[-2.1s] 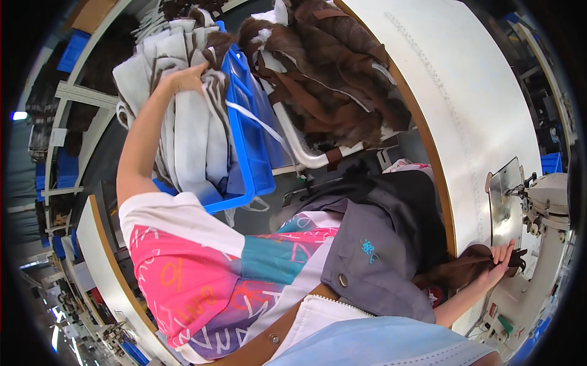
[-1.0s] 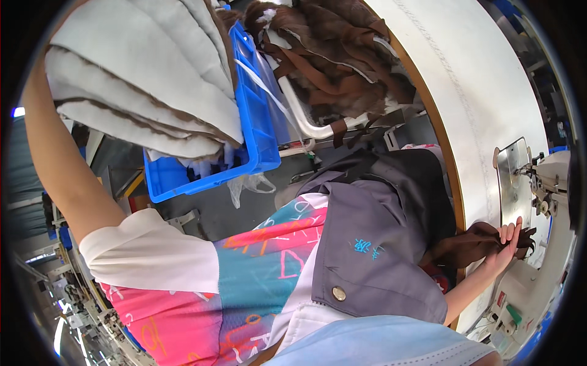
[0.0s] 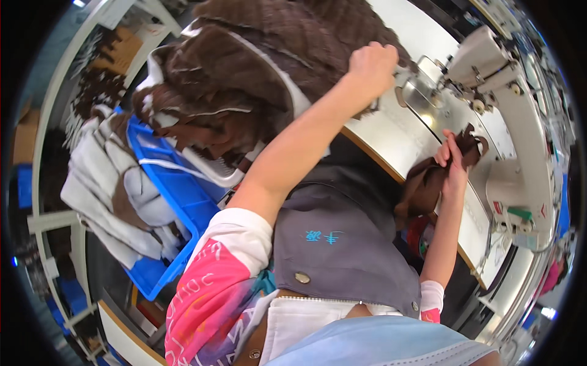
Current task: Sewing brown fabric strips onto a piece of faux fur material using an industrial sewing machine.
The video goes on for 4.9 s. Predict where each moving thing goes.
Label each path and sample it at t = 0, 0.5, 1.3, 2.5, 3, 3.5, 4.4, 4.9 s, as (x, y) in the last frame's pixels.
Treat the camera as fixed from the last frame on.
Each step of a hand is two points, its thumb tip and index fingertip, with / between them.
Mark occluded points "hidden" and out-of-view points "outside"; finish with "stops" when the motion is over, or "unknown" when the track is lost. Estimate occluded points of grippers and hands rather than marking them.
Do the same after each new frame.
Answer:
bundle of brown fabric strips: (433, 176) (433, 172) (438, 137) outside (336, 20) (355, 20) (387, 44) (388, 55)
brown faux fur panel with white backing: hidden (326, 37) (369, 54) (369, 54) (369, 54) (394, 61) (414, 59) (414, 59)
brown faux fur panel with white backing: hidden (348, 9) (387, 33) (387, 33) hidden hidden hidden hidden
brown faux fur panel with white backing: hidden (326, 67) (402, 91) stops
left hand: (384, 69)/(386, 58) (411, 87)/(402, 68) (389, 34)/(395, 25) unknown
right hand: (451, 135)/(444, 131) (441, 137)/(431, 137) (441, 107)/(424, 105) outside (413, 99)/(398, 102) (422, 97)/(414, 91) (414, 136)/(416, 125) (442, 118)/(435, 112)

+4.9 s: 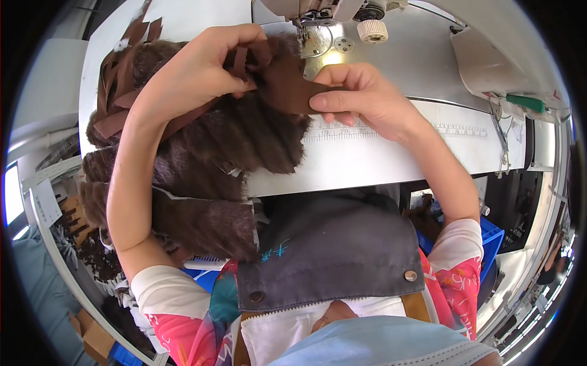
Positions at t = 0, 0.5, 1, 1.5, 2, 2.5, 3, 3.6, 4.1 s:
bundle of brown fabric strips: (179, 110) (188, 94) (186, 104) (198, 113) (195, 123) (197, 114) (200, 129) (198, 131) (192, 113)
left hand: (250, 84)/(265, 59) (261, 38)/(267, 40) (201, 68)/(218, 49) (244, 57)/(265, 33) (276, 83)/(296, 48) (234, 65)/(220, 73) (282, 96)/(285, 84) (279, 80)/(279, 71) (277, 68)/(268, 62)
right hand: (322, 86)/(308, 78) (325, 113)/(321, 108) (327, 90)/(326, 87) (327, 71)/(319, 61) (288, 72)/(284, 76) (308, 73)/(303, 58) (313, 89)/(312, 49) (296, 90)/(291, 86) (310, 103)/(287, 89)

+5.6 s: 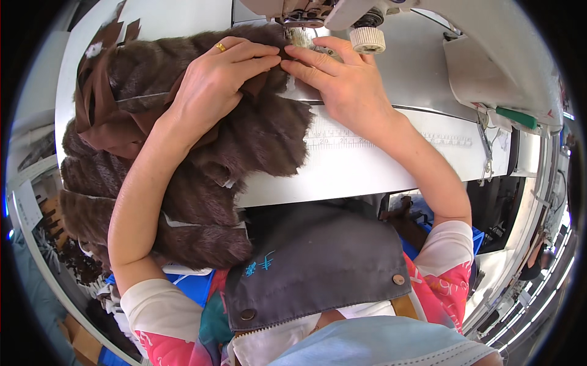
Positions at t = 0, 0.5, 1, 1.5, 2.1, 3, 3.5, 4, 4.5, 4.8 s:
bundle of brown fabric strips: (147, 124) (142, 116) (138, 110) (174, 102) (113, 89) (194, 118) (204, 116) (179, 138) (183, 137) (175, 133)
brown faux fur panel with white backing: (183, 59) (180, 53) (175, 49) (186, 35) (153, 27) (170, 32) stops
brown faux fur panel with white backing: hidden hidden hidden hidden (205, 89) (205, 89) (205, 89) (205, 89) (205, 89) (226, 100)
brown faux fur panel with white backing: (234, 142) (234, 142) (234, 142) (234, 142) (207, 126) (228, 166) stops
left hand: (238, 77)/(273, 56) (241, 63)/(277, 43) (242, 61)/(274, 42) (238, 29)/(246, 15) (223, 19)/(207, 8) (256, 45)/(279, 47) (252, 46)/(276, 48) (269, 85)/(267, 67) (266, 87)/(265, 73) (254, 81)/(250, 66)
right hand: (319, 79)/(292, 65) (317, 69)/(295, 56) (320, 71)/(299, 59) (307, 96)/(300, 69) (292, 129)/(269, 108) (279, 89)/(268, 78) (290, 80)/(287, 80) (297, 88)/(295, 85) (279, 101)/(277, 94) (284, 119)/(262, 101)

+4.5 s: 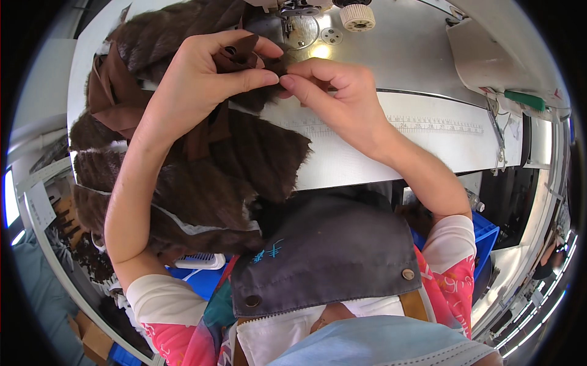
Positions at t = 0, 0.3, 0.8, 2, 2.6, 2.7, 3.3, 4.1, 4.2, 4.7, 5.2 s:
bundle of brown fabric strips: (193, 124) (185, 120) (188, 105) (159, 104) (158, 98) (159, 97) (187, 102) (158, 107) (158, 109) (158, 115) (187, 114)
brown faux fur panel with white backing: (234, 91) (234, 88) (236, 85) (203, 64) (201, 57) (202, 56) (198, 47) stops
left hand: (272, 73)/(271, 61) (259, 68)/(256, 55) (271, 67)/(261, 60) (250, 67)/(283, 41) (258, 57)/(284, 34) (258, 59)/(283, 35) (199, 44)/(229, 15) (236, 106)/(259, 82) (224, 100)/(254, 81) (219, 100)/(230, 98) (228, 65)/(244, 47)
right hand: (285, 86)/(283, 81) (292, 106)/(270, 89) (300, 116)/(269, 94) (325, 64)/(298, 49) (328, 58)/(304, 45) (328, 59)/(305, 48) (344, 78)/(333, 66) (287, 115)/(283, 106) (290, 122)/(288, 115) (326, 120)/(325, 112) (336, 98)/(325, 88)

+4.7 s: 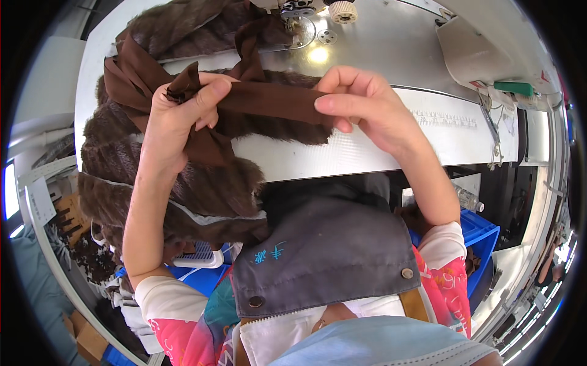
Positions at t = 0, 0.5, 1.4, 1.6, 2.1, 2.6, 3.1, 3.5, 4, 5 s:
bundle of brown fabric strips: (170, 96) (195, 97) (190, 114) (178, 101) (184, 99) (165, 88) (150, 72) (160, 70) (168, 69) (171, 68)
brown faux fur panel with white backing: (252, 117) (252, 117) (252, 117) (252, 117) (252, 117) (258, 97) (233, 80) (236, 82) (231, 73) (224, 62)
left hand: (225, 87)/(234, 87) (235, 55)/(249, 40) (257, 54)/(279, 57) (309, 100)/(315, 94) (305, 102)/(303, 90) (241, 60)/(261, 31) (262, 43)/(269, 36) (286, 54)/(281, 52) (256, 69)/(279, 51) (252, 64)/(285, 40)
right hand: (321, 105)/(321, 99) (330, 88)/(321, 79) (331, 94)/(313, 83) (323, 96)/(309, 81) (324, 111)/(328, 101) (323, 131)/(315, 108) (302, 93)/(286, 75) (322, 74)/(307, 59) (316, 79)/(298, 67) (321, 57)/(299, 45)

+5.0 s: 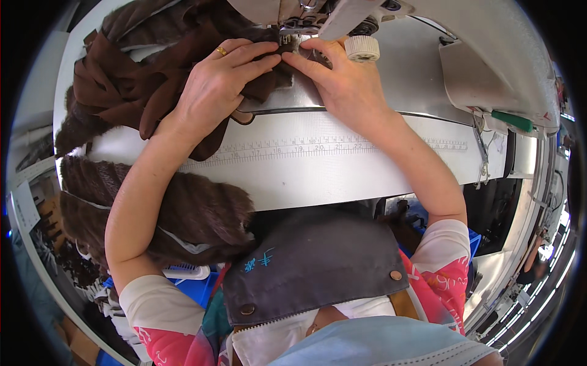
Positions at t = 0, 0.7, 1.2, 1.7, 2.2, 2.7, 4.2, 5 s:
bundle of brown fabric strips: (147, 87) (142, 82) (133, 98) (119, 138) (141, 73) (145, 48) (154, 61) (146, 66)
brown faux fur panel with white backing: (206, 73) (200, 65) (138, 89) (163, 74) stops
brown faux fur panel with white backing: (179, 203) (179, 203) (179, 203) (186, 211) (203, 120) (194, 102) (188, 107) (188, 107)
left hand: (236, 81)/(275, 55) (237, 74)/(272, 49) (209, 6)/(225, 1) (180, 186)/(176, 171) (214, 84)/(241, 60) (246, 92)/(259, 66) (269, 106)/(267, 93) (272, 97)/(273, 84)
right hand: (313, 74)/(290, 60) (311, 71)/(291, 58) (322, 84)/(308, 68) (255, 201)/(229, 189) (317, 104)/(299, 91) (310, 82)/(297, 62) (291, 113)/(280, 107) (295, 99)/(280, 100)

